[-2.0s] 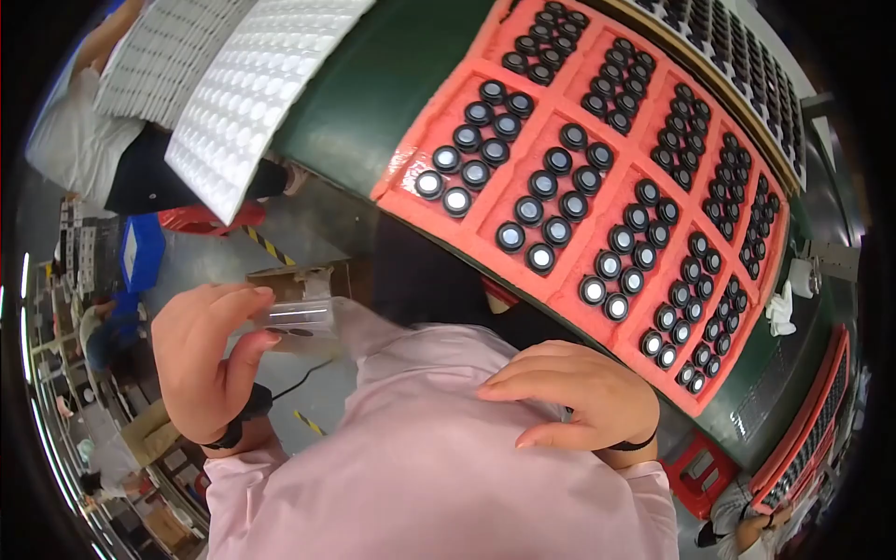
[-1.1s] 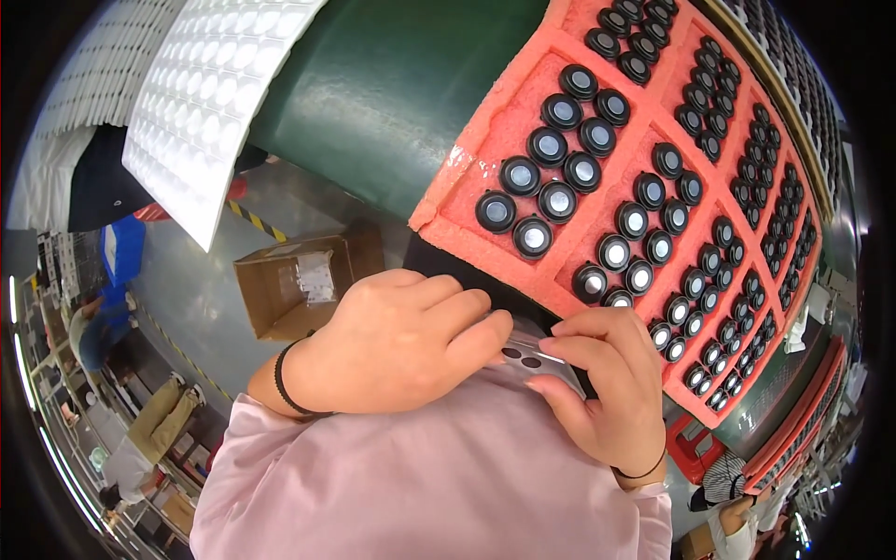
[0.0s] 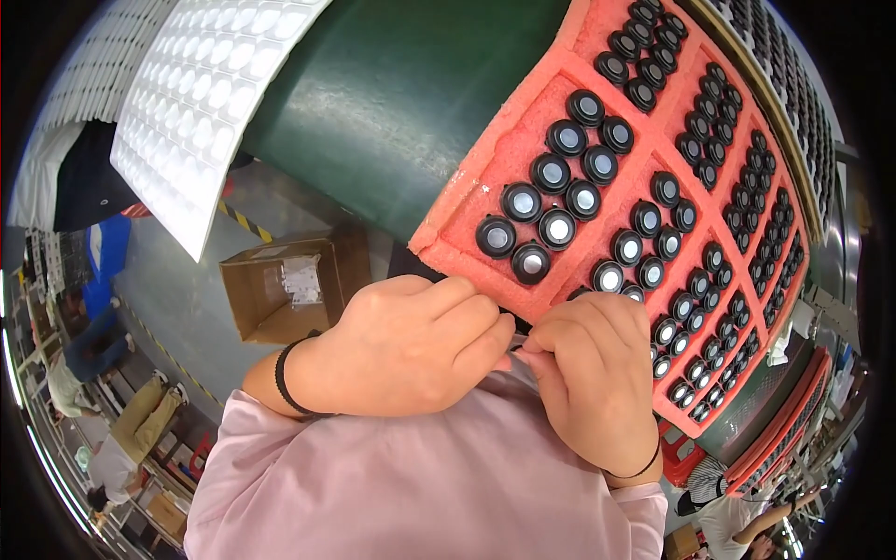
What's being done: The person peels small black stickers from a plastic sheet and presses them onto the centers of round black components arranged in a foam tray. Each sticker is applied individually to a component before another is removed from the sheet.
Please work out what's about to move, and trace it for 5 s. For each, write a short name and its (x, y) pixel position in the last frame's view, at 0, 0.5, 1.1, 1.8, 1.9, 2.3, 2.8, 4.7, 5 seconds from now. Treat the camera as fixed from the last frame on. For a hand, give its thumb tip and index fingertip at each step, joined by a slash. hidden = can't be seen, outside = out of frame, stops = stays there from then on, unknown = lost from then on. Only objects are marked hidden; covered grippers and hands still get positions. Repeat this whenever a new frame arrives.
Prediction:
left hand: (492, 362)/(498, 321) (472, 358)/(475, 305) (464, 346)/(468, 315) (462, 350)/(469, 315) (462, 349)/(469, 313) (461, 329)/(454, 320) (488, 360)/(482, 322) (486, 343)/(484, 331) (485, 343)/(483, 331)
right hand: (531, 352)/(539, 346) (546, 329)/(560, 317) (535, 253)/(545, 249) (529, 246)/(542, 245) (531, 247)/(544, 244) (531, 246)/(544, 237) (516, 374)/(532, 355) (558, 270)/(564, 264) (561, 264)/(567, 258)

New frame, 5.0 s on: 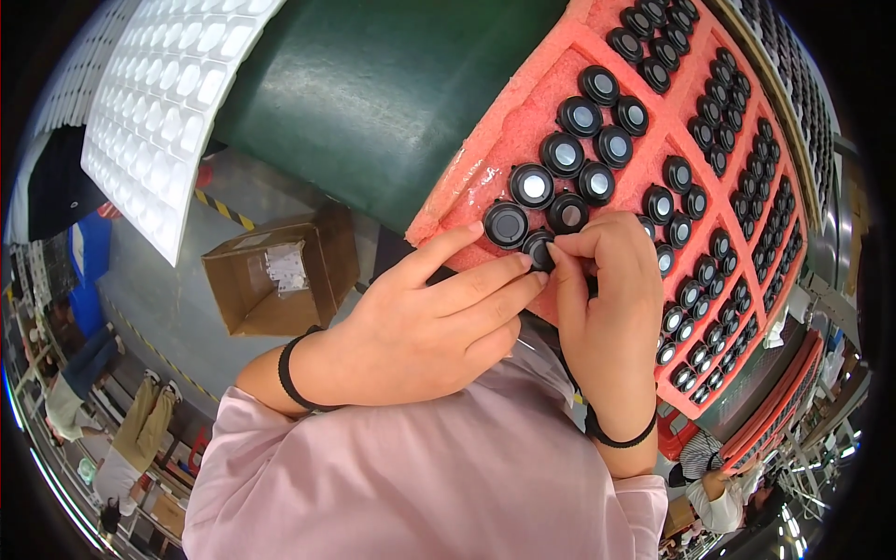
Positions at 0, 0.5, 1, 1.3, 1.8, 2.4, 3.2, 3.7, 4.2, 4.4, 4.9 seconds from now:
clear plastic sheet of black stickers: (532, 350) (555, 382) (587, 382) (447, 459) (279, 455) (400, 532) (551, 394) (570, 384) (571, 372) (569, 365) (563, 355)
left hand: (490, 336)/(487, 323) (522, 400)/(535, 349) (498, 361)/(510, 328) (123, 337)/(145, 373) (42, 342)/(32, 333) (375, 525)/(311, 555) (535, 406)/(548, 374) (556, 399)/(565, 363) (550, 402)/(553, 356) (548, 395)/(544, 347) (544, 393)/(535, 349)
right hand: (569, 250)/(576, 245) (539, 396)/(556, 356) (644, 453)/(633, 365) (618, 468)/(582, 283) (428, 446)/(414, 407) (476, 518)/(519, 521) (562, 399)/(591, 386) (571, 385)/(594, 377) (573, 386)/(597, 383) (591, 366)/(615, 361) (604, 298)/(618, 295)

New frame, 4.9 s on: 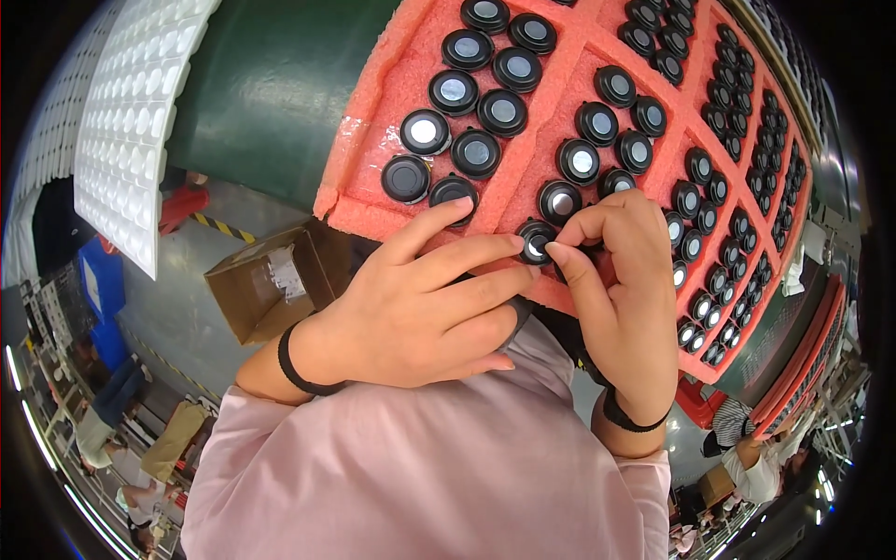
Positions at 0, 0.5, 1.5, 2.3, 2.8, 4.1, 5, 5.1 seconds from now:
clear plastic sheet of black stickers: (524, 319) (516, 318) (526, 364) (544, 360) (539, 363) (553, 336) stops
left hand: (507, 365)/(488, 316) (504, 361)/(482, 314) (515, 401)/(525, 345) (526, 376)/(538, 347) (524, 387)/(533, 362) (522, 370)/(511, 333) (507, 361)/(510, 329) (525, 364)/(507, 330)
right hand: (563, 249)/(576, 242) (555, 246)/(569, 242) (522, 382)/(549, 350) (553, 372)/(577, 367) (544, 383)/(571, 382) (591, 266)/(603, 264) (585, 261)/(601, 266) (588, 259)/(603, 263)

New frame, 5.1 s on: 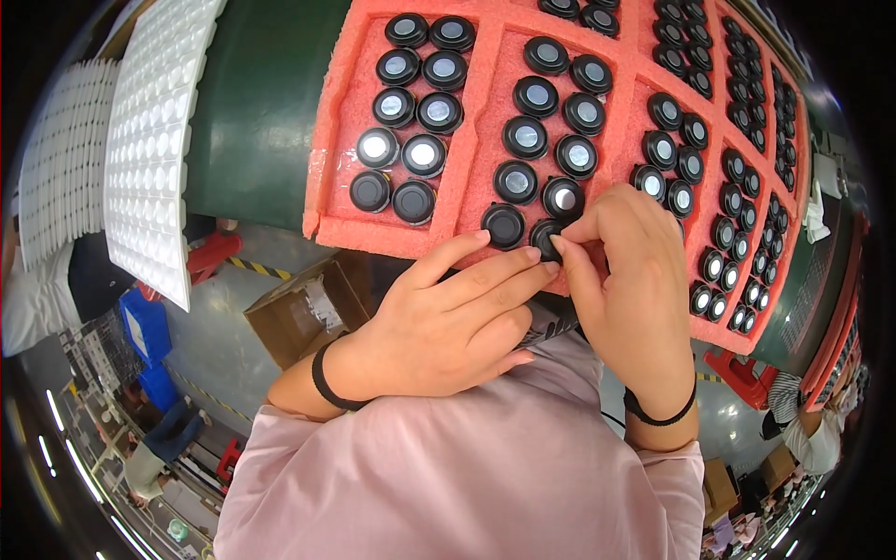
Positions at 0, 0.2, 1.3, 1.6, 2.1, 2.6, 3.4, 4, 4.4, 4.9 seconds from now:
clear plastic sheet of black stickers: (552, 322) (553, 333) (575, 345) (575, 345) (586, 343) (604, 349) (603, 350) (610, 355) (603, 350) (609, 348)
left hand: (527, 354)/(502, 320) (530, 366)/(509, 322) (557, 368)/(568, 333) (556, 369)/(563, 331) (556, 368)/(560, 325) (578, 360)/(562, 330) (581, 359)/(562, 331) (590, 376)/(581, 334) (582, 371)/(576, 336) (580, 372)/(577, 331)
right hand: (572, 237)/(584, 236) (581, 283)/(594, 273) (582, 360)/(598, 346) (584, 360)/(600, 356) (608, 356)/(621, 349) (637, 266)/(649, 265) (633, 261)/(646, 261) (597, 372)/(634, 353) (588, 371)/(629, 353) (591, 368)/(636, 347)

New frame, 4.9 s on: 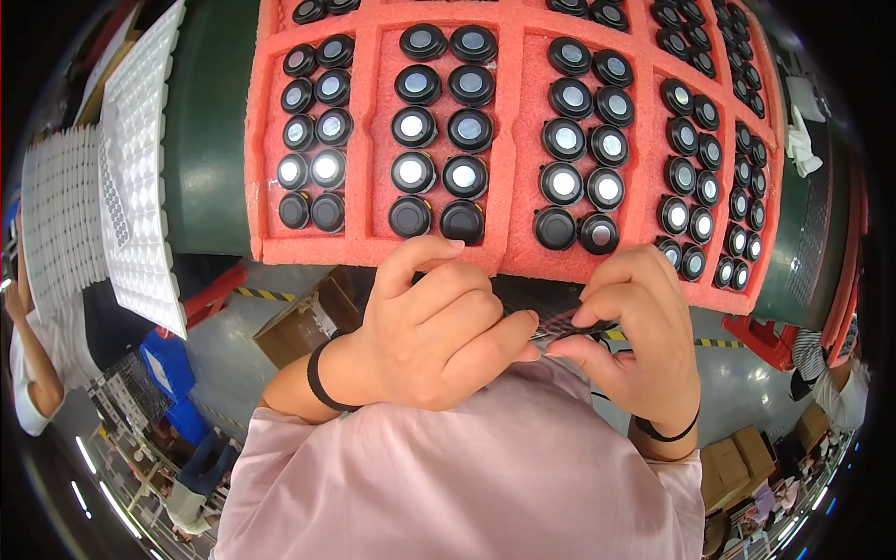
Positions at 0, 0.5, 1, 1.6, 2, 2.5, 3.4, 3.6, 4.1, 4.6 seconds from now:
clear plastic sheet of black stickers: (560, 326) (565, 320) (600, 319) (599, 319) (600, 319) (612, 325) (642, 324) (642, 321) (644, 319) (638, 349)
small round black sticker: hidden hidden hidden hidden hidden hidden hidden hidden (657, 345) (664, 259)
left hand: (533, 355)/(518, 312) (531, 345)/(516, 303) (573, 337)/(554, 313) (568, 331)/(550, 312) (572, 331)/(552, 311) (579, 356)/(599, 299) (603, 335)/(633, 299) (598, 334)/(631, 299) (598, 339)/(619, 295) (601, 353)/(600, 320)
right hand: (546, 351)/(590, 322) (578, 348)/(616, 330) (618, 236)/(632, 232) (615, 233)/(629, 231) (623, 229)/(638, 231) (599, 347)/(635, 313) (639, 339)/(663, 331) (638, 334)/(665, 325) (656, 346)/(674, 338) (673, 262)/(685, 259)

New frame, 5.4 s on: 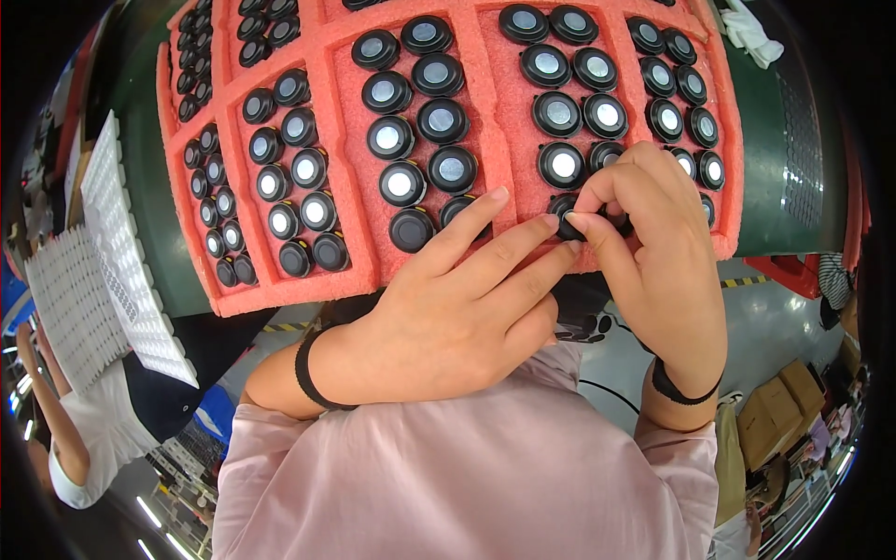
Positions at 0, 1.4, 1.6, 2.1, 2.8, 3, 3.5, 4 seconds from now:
clear plastic sheet of black stickers: (580, 328) (580, 305) (582, 296) (608, 330) (613, 318) (612, 317) stops
small round black sticker: hidden hidden (601, 310) (637, 236) (607, 214) stops
left hand: (540, 335)/(520, 305) (530, 325)/(535, 289) (530, 321)/(533, 280) (564, 344)/(564, 308) (566, 325)/(556, 298) stops
right hand: (589, 215)/(599, 208) (590, 318)/(620, 309) (604, 325)/(620, 318) (648, 239)/(662, 229) (627, 211)/(635, 201) unknown

